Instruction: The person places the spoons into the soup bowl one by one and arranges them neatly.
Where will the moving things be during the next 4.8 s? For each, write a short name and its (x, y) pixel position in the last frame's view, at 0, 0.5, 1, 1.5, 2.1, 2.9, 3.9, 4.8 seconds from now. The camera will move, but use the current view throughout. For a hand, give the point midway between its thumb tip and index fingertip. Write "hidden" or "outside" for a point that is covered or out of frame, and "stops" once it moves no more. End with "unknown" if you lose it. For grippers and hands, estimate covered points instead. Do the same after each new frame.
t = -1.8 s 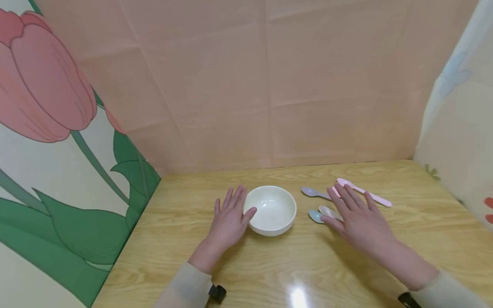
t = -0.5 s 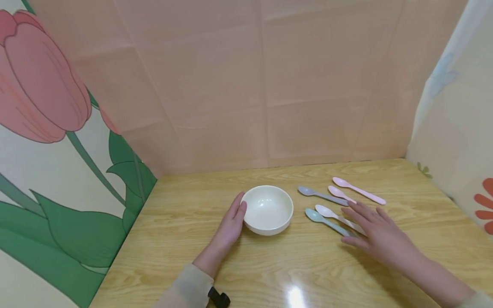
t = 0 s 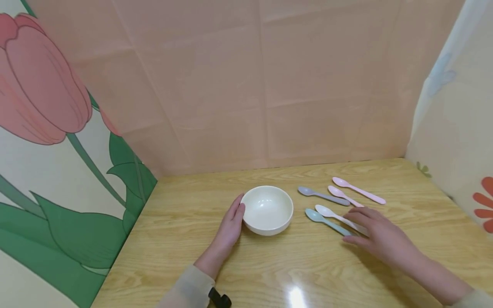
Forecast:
light blue spoon: (328, 223) (328, 223) (328, 223) (329, 226) (330, 228) (327, 217) (309, 196) (294, 197)
right hand: (352, 229) (350, 234) (346, 233) (348, 231) (348, 233) (345, 222) (327, 195) (306, 185)

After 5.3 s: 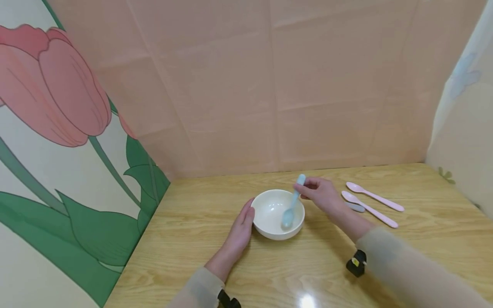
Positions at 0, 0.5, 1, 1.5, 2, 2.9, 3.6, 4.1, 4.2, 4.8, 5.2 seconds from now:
light blue spoon: (294, 201) (290, 201) (290, 201) (288, 203) (288, 203) (283, 208) stops
right hand: (303, 186) (297, 186) (295, 187) (294, 187) (294, 188) (294, 188) (295, 187) (304, 183) (307, 182) (325, 185) (340, 192)

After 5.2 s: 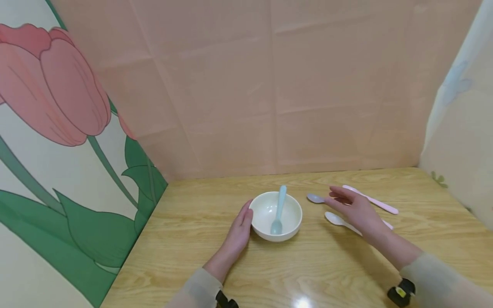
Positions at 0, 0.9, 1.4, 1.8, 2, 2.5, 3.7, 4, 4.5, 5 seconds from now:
white spoon: (350, 227) (350, 227) (350, 227) (350, 227) (350, 227) (350, 227) (353, 238) stops
right hand: (337, 194) (370, 213) (375, 219) (379, 224) (380, 226) (380, 231) (377, 236) stops

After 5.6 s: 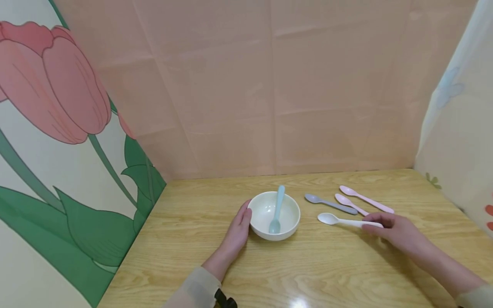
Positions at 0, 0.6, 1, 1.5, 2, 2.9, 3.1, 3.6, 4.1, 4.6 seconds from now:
white spoon: (350, 222) (346, 215) (338, 204) (329, 193) (316, 194) (299, 197) (296, 198) (291, 200) (288, 204) (286, 207)
right hand: (373, 224) (365, 207) (358, 196) (348, 184) (335, 182) (316, 183) (313, 182) (307, 183) (301, 185) (298, 186)

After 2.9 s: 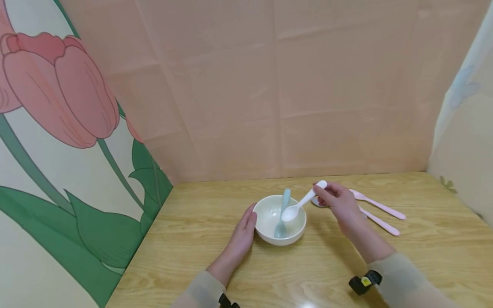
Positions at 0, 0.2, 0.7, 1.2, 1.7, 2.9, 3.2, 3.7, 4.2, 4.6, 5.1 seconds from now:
white spoon: (304, 200) (301, 201) (296, 204) (293, 208) (292, 210) (283, 210) (283, 211) stops
right hand: (322, 186) (318, 186) (313, 187) (307, 188) (304, 190) (292, 188) (291, 189) (290, 191) (290, 191) (291, 191) (294, 188)

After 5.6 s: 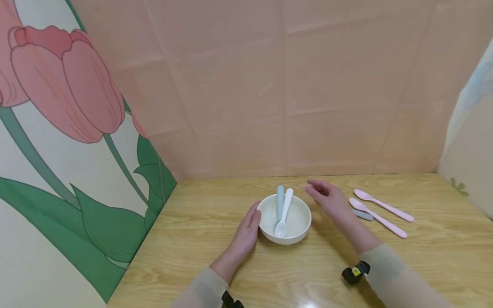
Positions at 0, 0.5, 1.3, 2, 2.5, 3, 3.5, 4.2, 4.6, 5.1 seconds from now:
gray spoon: (360, 214) (360, 214) (360, 214) (360, 214) (360, 214) (343, 210) (344, 211) (345, 212) (345, 213) (346, 207)
right hand: (316, 184) (333, 186) (366, 195) (374, 208) (376, 212) (375, 215) (374, 215) (375, 217) (376, 219) (376, 210)

